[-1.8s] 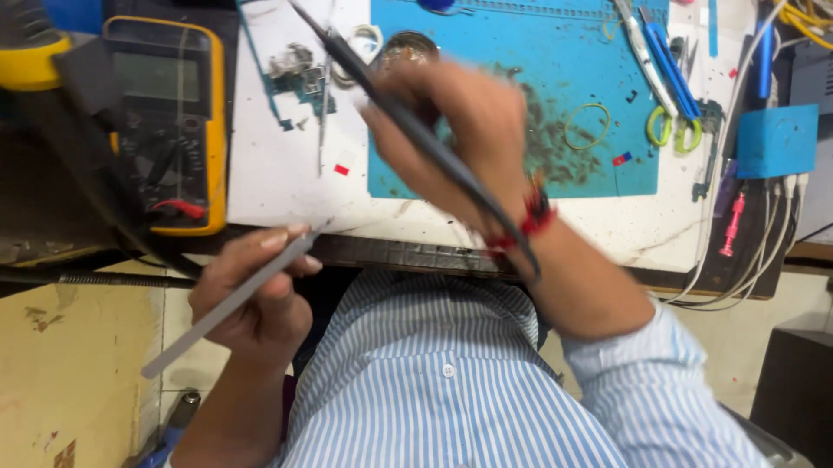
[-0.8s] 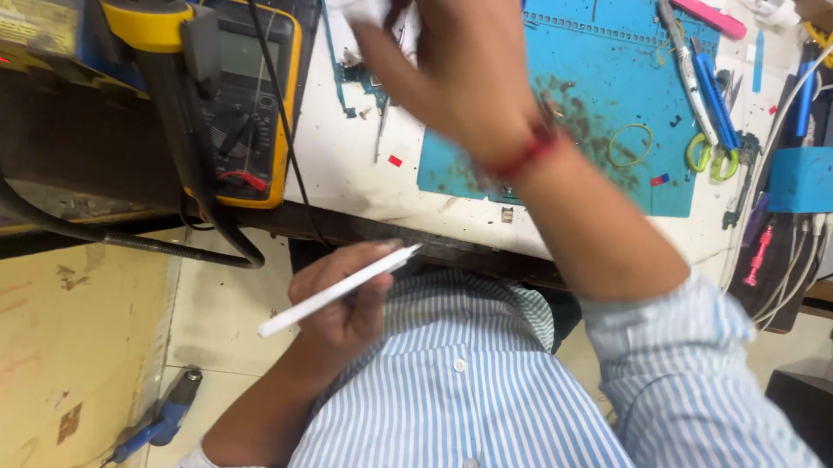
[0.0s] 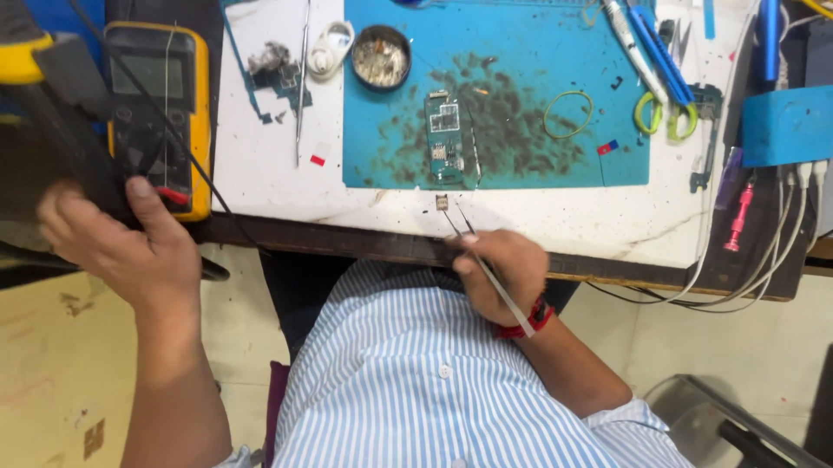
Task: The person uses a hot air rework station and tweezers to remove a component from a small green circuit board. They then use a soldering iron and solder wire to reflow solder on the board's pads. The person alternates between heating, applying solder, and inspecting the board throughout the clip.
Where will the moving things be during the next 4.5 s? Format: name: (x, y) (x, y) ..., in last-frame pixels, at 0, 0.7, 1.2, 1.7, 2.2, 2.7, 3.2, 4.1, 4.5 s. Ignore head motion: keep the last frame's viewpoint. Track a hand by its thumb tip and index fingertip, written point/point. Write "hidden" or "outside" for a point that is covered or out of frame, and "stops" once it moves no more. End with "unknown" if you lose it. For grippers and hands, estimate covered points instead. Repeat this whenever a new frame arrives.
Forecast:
metal tweezers: (492, 273) (401, 254) (347, 283) (492, 183) (506, 170) (513, 165) (497, 161) (495, 167) (494, 167)
black and yellow hot air gun: (46, 110) (430, 242) (341, 245) (307, 113) (316, 23) (279, 21) (287, 15) (294, 20) (294, 21)
small green circuit board: (445, 135) (445, 135) (445, 135) (462, 146) (458, 130) (450, 135) stops
left hand: (128, 190)/(74, 178) (362, 310)/(333, 271) (303, 312)/(244, 234) (238, 125)/(235, 101) outside outside outside/(309, 2) outside/(325, 7) outside/(324, 6)
right hand: (452, 262)/(465, 242) (395, 273)/(381, 255) (351, 305)/(339, 291) (450, 182)/(486, 138) (479, 173)/(490, 132) (492, 152)/(504, 125) (466, 152)/(476, 136) (456, 163)/(462, 143) (456, 163)/(462, 143)

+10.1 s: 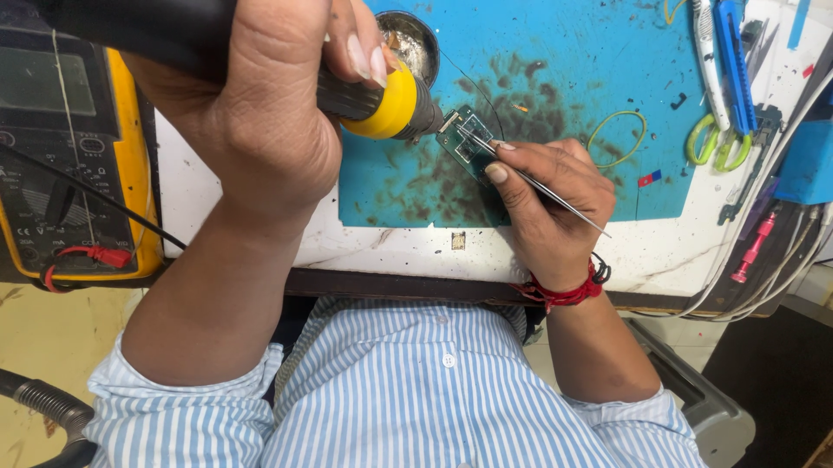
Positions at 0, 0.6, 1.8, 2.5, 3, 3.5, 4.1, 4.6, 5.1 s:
metal tweezers: (536, 185) (533, 184) (542, 179) (542, 179) (540, 182) (536, 184) (554, 174) (576, 179) (569, 187)
black and yellow hot air gun: (276, 60) (275, 61) (275, 59) (268, 60) (263, 66) (267, 65) (225, 109) outside outside
left hand: outside/(332, 29) outside/(330, 17) outside/(320, 28) outside/(313, 13) outside/(317, 20) outside/(323, 12) (168, 24)/(222, 19) (35, 229)/(107, 194) outside
right hand: (490, 168)/(503, 147) (488, 168)/(500, 148) (495, 162)/(507, 141) (495, 162)/(509, 140) (493, 165)/(507, 145) (488, 169)/(501, 150) (504, 160)/(522, 136) (534, 162)/(551, 137) (530, 170)/(544, 147)

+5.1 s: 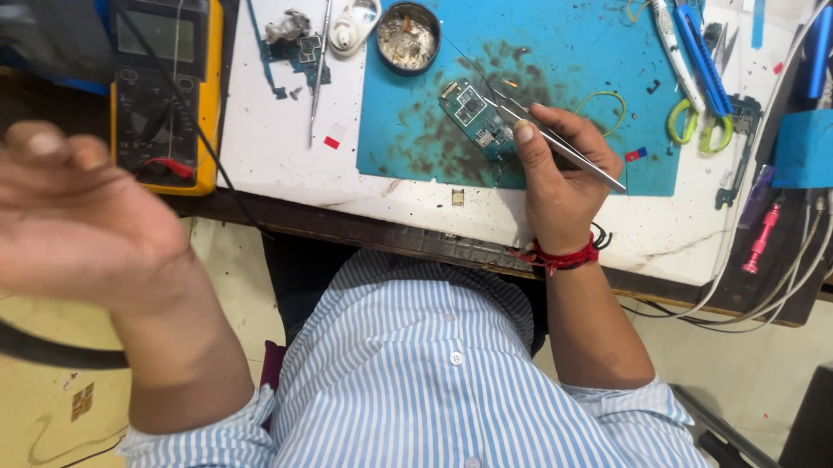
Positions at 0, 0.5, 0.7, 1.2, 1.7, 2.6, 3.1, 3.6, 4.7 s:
metal tweezers: (557, 143) (559, 144) (578, 142) (530, 168) (467, 184) (583, 155) (564, 162) (558, 161) (565, 159)
black and yellow hot air gun: (33, 52) (64, 115) (141, 108) (141, 108) (141, 108) (141, 108) hidden hidden hidden
small green circuit board: (478, 121) (478, 121) (478, 121) (478, 121) (448, 119) (449, 115) (449, 123) stops
left hand: outside/(22, 170) (32, 167)/(100, 135) (121, 224)/(195, 199) (366, 256)/(381, 221) (443, 254)/(434, 210) (444, 144)/(437, 101) (444, 140)/(445, 110) (453, 155)/(443, 126) (439, 146)/(430, 115)
right hand: (523, 128)/(535, 111) (523, 129)/(534, 110) (546, 119)/(553, 93) (495, 162)/(523, 127) (440, 189)/(449, 152) (558, 146)/(579, 113) (536, 150)/(547, 132) (528, 148)/(539, 130) (542, 144)/(553, 129)

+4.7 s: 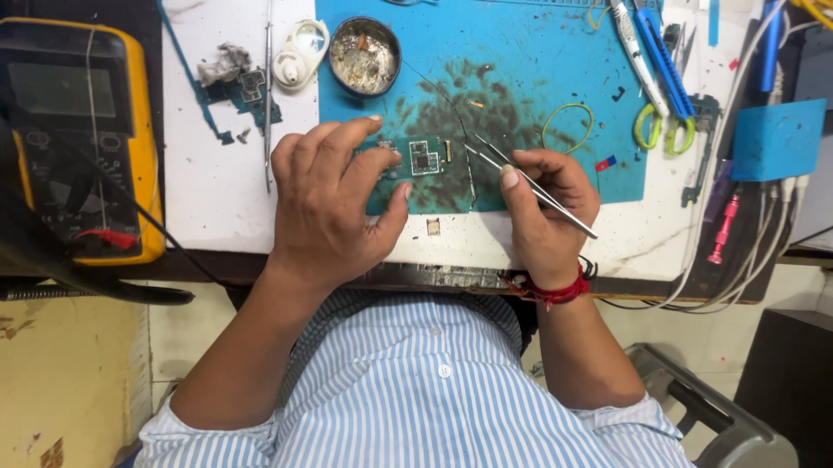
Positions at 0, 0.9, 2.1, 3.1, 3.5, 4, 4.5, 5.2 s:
metal tweezers: (534, 189) (536, 174) (498, 161) (530, 188) (528, 192) (520, 193) (512, 193) (508, 196)
round metal flux tin: (364, 57) (364, 57) (424, 110) (376, 59) stops
left hand: (402, 189)/(389, 161) (392, 100)/(326, 18) (435, 154)/(397, 74) (404, 127)/(372, 67) (417, 187)/(397, 175) stops
right hand: (510, 174)/(520, 157) (517, 170)/(534, 149) (468, 152)/(478, 136) (512, 187)/(525, 164) (503, 187)/(518, 164) (501, 189)/(505, 176) (497, 192)/(497, 178) (498, 196)/(495, 181)

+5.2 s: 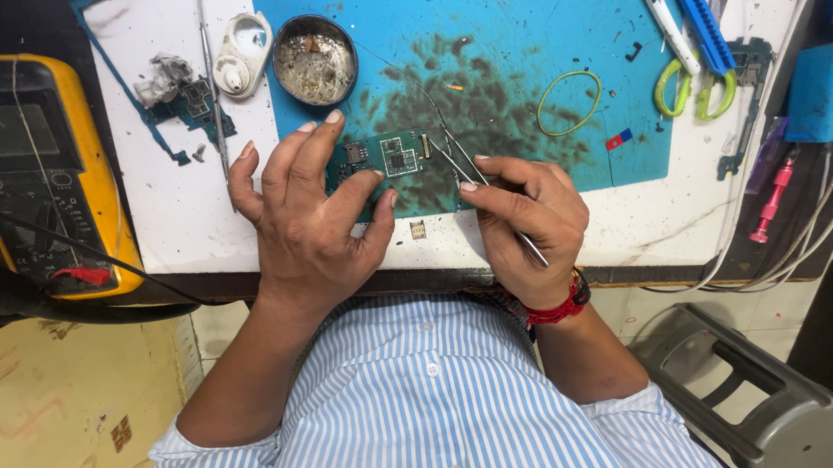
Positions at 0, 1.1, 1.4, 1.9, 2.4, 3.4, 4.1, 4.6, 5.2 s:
metal tweezers: (489, 202) (480, 224) (489, 221) (482, 221) (480, 222) (480, 215) (475, 203) (475, 200) (482, 225)
right hand: (481, 200)/(470, 188) (476, 231)/(461, 215) (485, 230)/(470, 210) (481, 230)/(465, 209) (481, 233)/(464, 213) (477, 217)/(463, 202) (466, 204)/(457, 187) (469, 204)/(456, 186) (479, 233)/(460, 214)

